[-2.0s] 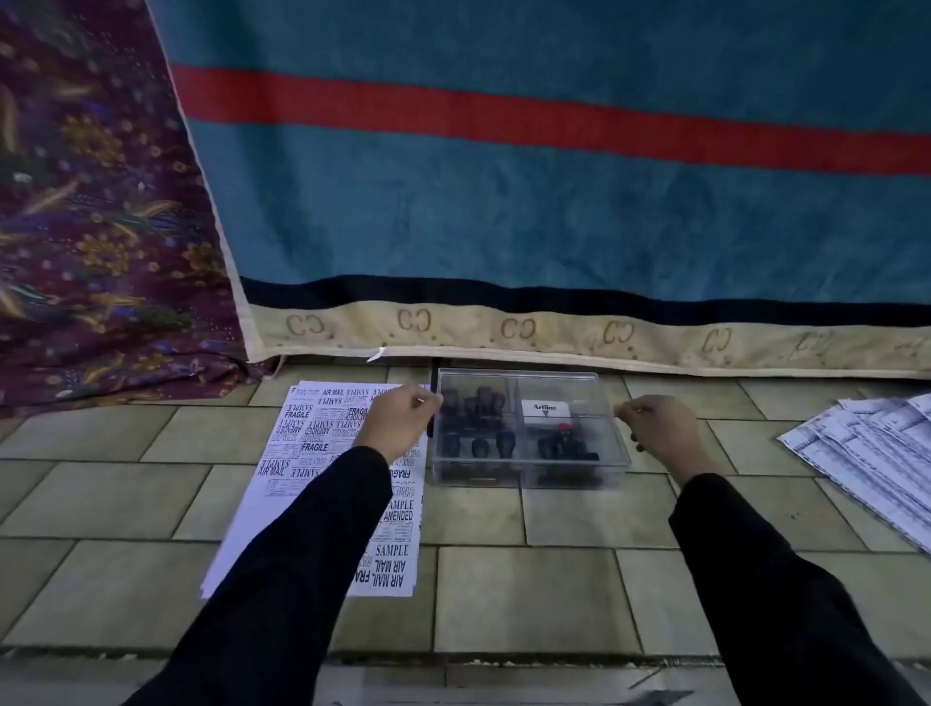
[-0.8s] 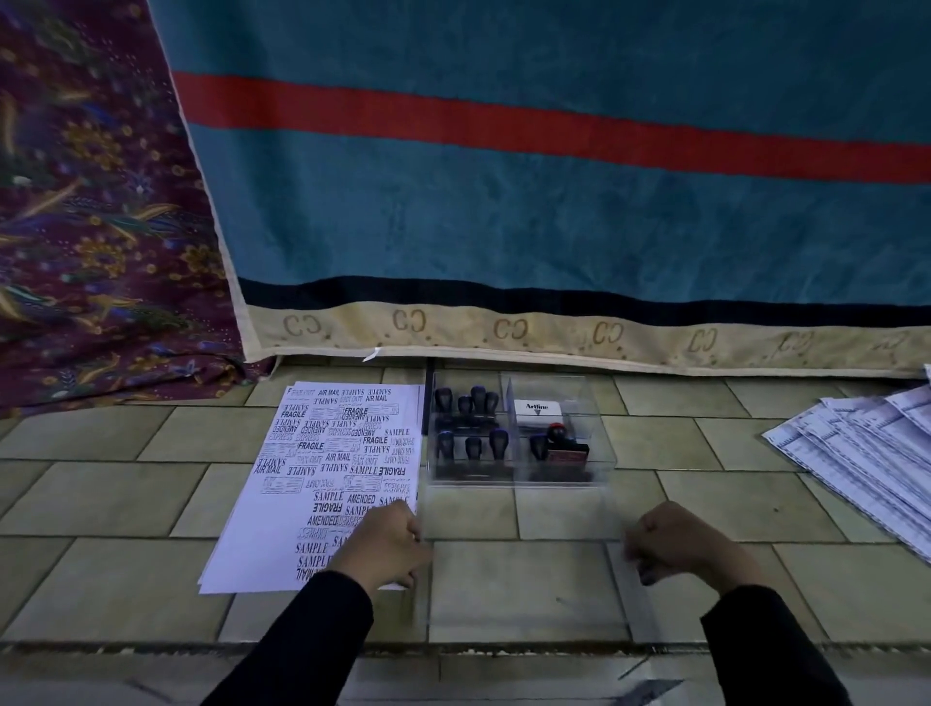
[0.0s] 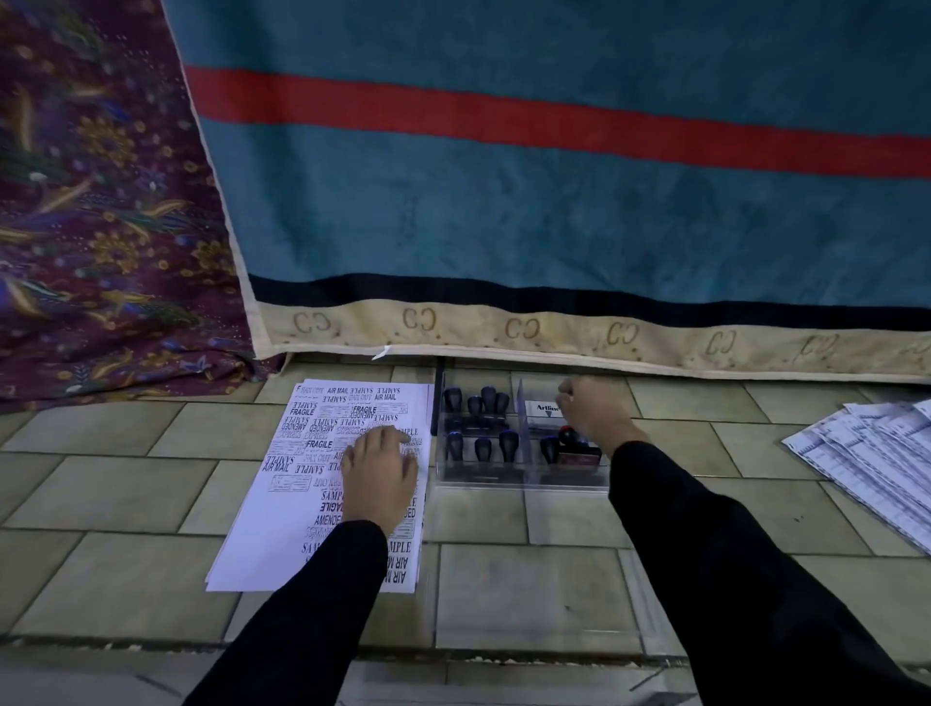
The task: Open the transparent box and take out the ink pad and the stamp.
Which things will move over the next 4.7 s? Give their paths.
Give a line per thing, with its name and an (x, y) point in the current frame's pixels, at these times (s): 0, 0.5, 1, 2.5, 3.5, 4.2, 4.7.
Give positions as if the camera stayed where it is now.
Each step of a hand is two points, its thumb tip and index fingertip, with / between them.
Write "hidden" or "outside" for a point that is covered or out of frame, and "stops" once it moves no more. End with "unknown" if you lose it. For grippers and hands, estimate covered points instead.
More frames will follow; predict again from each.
ink pad with white lid: (544, 410) (541, 409) (521, 398) (463, 524) (446, 531) stops
red-topped stamp: (573, 447) (573, 447) (573, 447) (573, 447) (573, 446) (558, 415) (469, 533)
left hand: (410, 453)/(406, 440) (410, 457)/(408, 446) (368, 418)/(373, 413) (459, 575)/(438, 460) (429, 489)/(424, 448) (468, 585)/(441, 468) (469, 581)/(443, 470)
right hand: (563, 393)/(565, 403) (553, 406)/(555, 398) (528, 389)/(524, 379) (483, 485)/(480, 474) (573, 427)/(583, 430) (561, 414)/(560, 387) (466, 533)/(462, 500)

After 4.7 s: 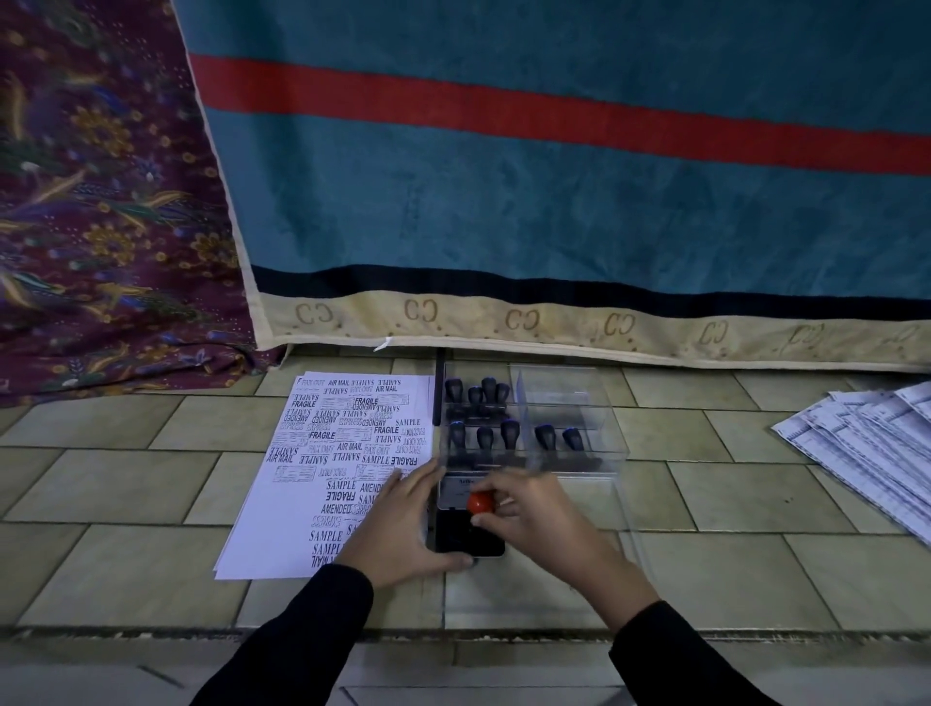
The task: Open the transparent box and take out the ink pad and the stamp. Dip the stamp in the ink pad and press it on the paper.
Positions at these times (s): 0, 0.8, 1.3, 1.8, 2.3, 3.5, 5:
red-topped stamp: (477, 515) (472, 514) (472, 512) (469, 514) (291, 461) (291, 477) (561, 401)
left hand: (476, 563)/(447, 458) (476, 560)/(441, 459) (475, 561)/(442, 461) (366, 449)/(371, 424) (247, 474)/(251, 455) (254, 471)/(256, 458) (479, 558)/(418, 443)
right hand: (474, 516)/(468, 485) (465, 509)/(460, 485) (466, 510)/(463, 486) (465, 512)/(462, 485) (294, 459)/(291, 437) (294, 478)/(295, 461) (562, 380)/(558, 382)

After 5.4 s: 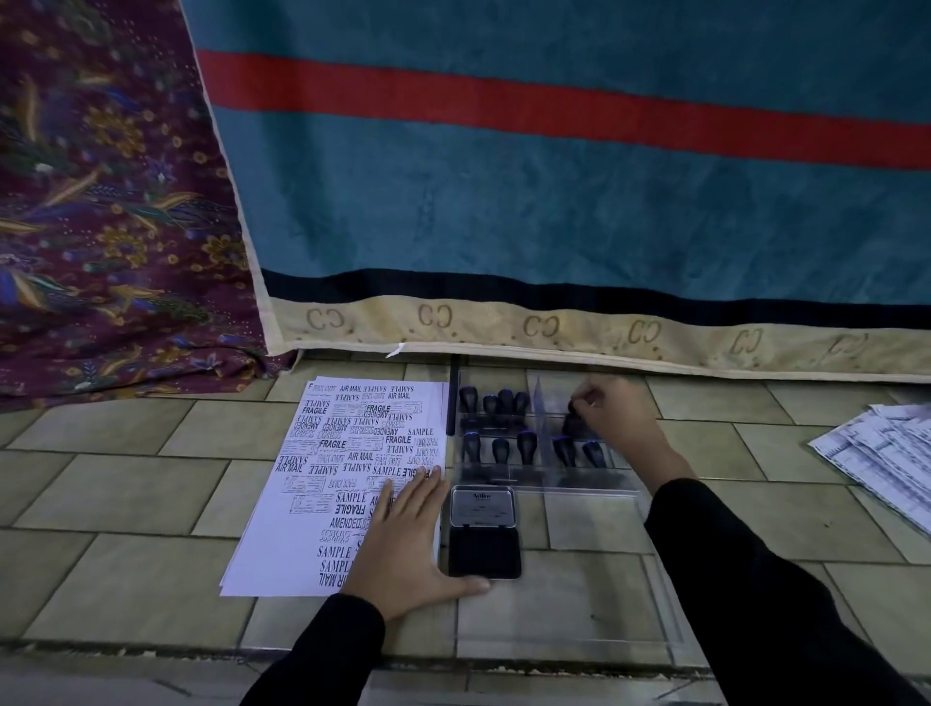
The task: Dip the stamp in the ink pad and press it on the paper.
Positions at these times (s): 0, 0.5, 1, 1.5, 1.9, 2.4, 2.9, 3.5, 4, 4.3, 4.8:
purple-topped stamp: (564, 453) (566, 450) (534, 457) (482, 532) (482, 533) (480, 545) (314, 493) (302, 501) (297, 507) (323, 465) (552, 380)
left hand: (492, 581)/(447, 465) (492, 582)/(450, 470) (489, 581)/(450, 469) (488, 581)/(448, 469) (488, 581)/(450, 470) (364, 463)/(381, 434) (250, 490)/(251, 471) (250, 491)/(252, 470) (254, 492)/(248, 471) (253, 493)/(252, 472) (290, 460)/(276, 449)
right hand: (581, 400)/(575, 402) (569, 448)/(573, 437) (536, 461)/(530, 431) (479, 525)/(472, 495) (477, 527)/(476, 501) (476, 540)/(469, 508) (309, 492)/(314, 469) (298, 499)/(302, 474) (303, 510)/(305, 496) (325, 463)/(327, 442) (560, 368)/(565, 360)

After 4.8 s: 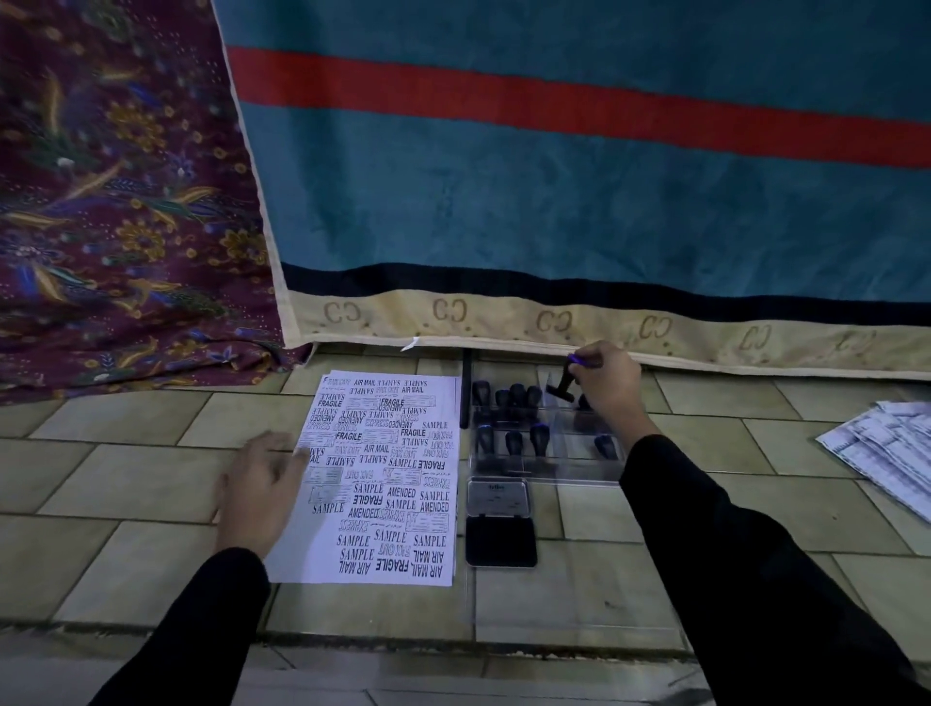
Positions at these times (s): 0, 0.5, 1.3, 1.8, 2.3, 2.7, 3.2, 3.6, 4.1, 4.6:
purple-topped stamp: (567, 374) (581, 385) (567, 393) stops
blue-topped stamp: (607, 448) (607, 448) (607, 448) (607, 448) (616, 438) (518, 488) (501, 527) (502, 537) (438, 491) (322, 496)
left hand: (309, 451)/(294, 441) (510, 561)/(457, 442) (513, 571)/(462, 450) (510, 572)/(464, 452) (511, 571)/(465, 453) (510, 571)/(465, 454) (508, 570)/(464, 454) (505, 560)/(463, 451) (286, 427)/(294, 413) (281, 476)/(282, 456)
right hand: (573, 363)/(578, 355) (586, 370)/(584, 365) (569, 386)/(570, 384) (624, 427)/(621, 427) (619, 428)/(612, 417) (520, 480)/(513, 453) (492, 523)/(498, 512) (499, 530)/(500, 521) (434, 481)/(429, 456) (323, 485)/(323, 478)

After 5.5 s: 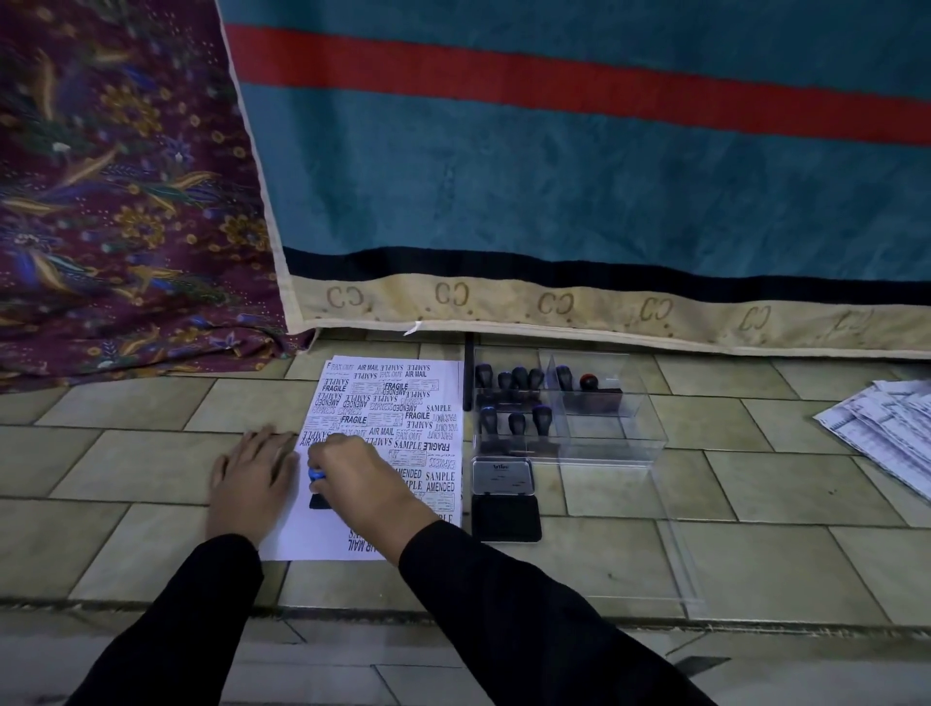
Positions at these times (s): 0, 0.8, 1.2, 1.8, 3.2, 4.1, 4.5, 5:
blue-topped stamp: (319, 486) (615, 343) (616, 367) (608, 380) stops
black stamp with indigo top: (516, 424) (516, 424) (516, 424) (516, 424) (516, 424) (518, 422) (526, 418) (508, 470)
left hand: (287, 457)/(290, 437) (379, 438)/(371, 406) (509, 544)/(459, 433) (510, 547)/(471, 440) stops
right hand: (335, 476)/(330, 481) (621, 339)/(620, 324) (620, 359)/(617, 356) (535, 395)/(538, 398) (549, 401)/(539, 389) (517, 418)/(515, 406) (517, 421)/(523, 403) (503, 464)/(498, 434)

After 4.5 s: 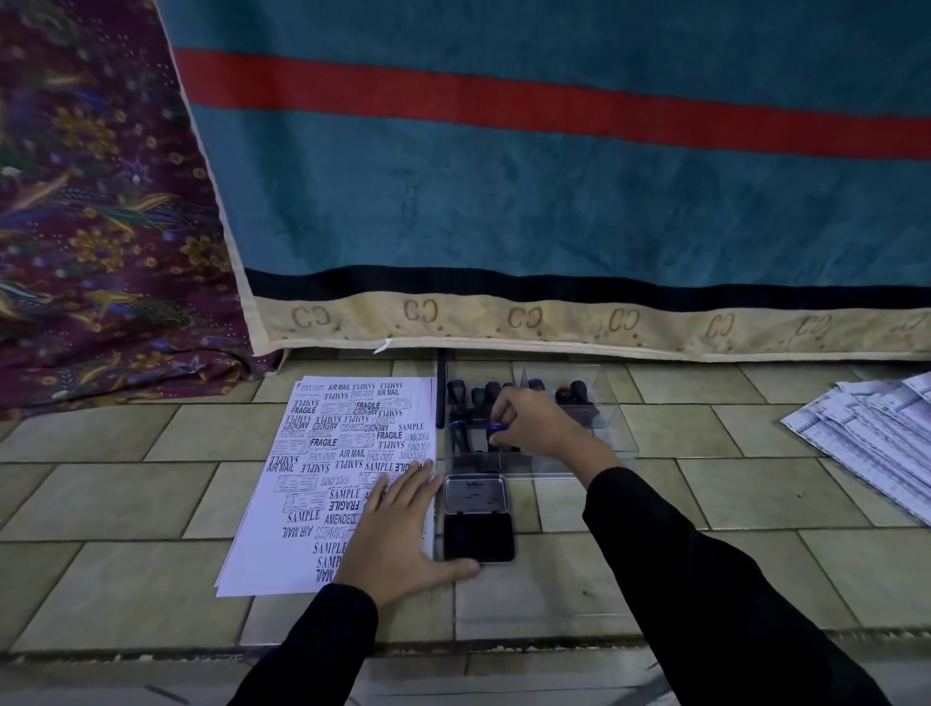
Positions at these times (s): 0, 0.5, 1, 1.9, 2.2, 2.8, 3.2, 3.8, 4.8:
black stamp with indigo top: (496, 435) (475, 491) (471, 520) (346, 510) (286, 524) (272, 540) (272, 538) (590, 418) hidden
left hand: (480, 564)/(444, 461) (482, 565)/(446, 462) (479, 566)/(447, 467) (258, 483)/(258, 459) (259, 495)/(258, 473) (255, 499)/(262, 469) (254, 496)/(261, 469) (361, 501)/(343, 440) (470, 565)/(439, 462)
right hand: (489, 438)/(494, 419) (472, 484)/(466, 453) (463, 512)/(464, 492) (354, 497)/(351, 476) (287, 517)/(285, 499) (282, 530)/(281, 518) (288, 528)/(280, 531) (593, 409)/(600, 399) (523, 418)/(510, 411)

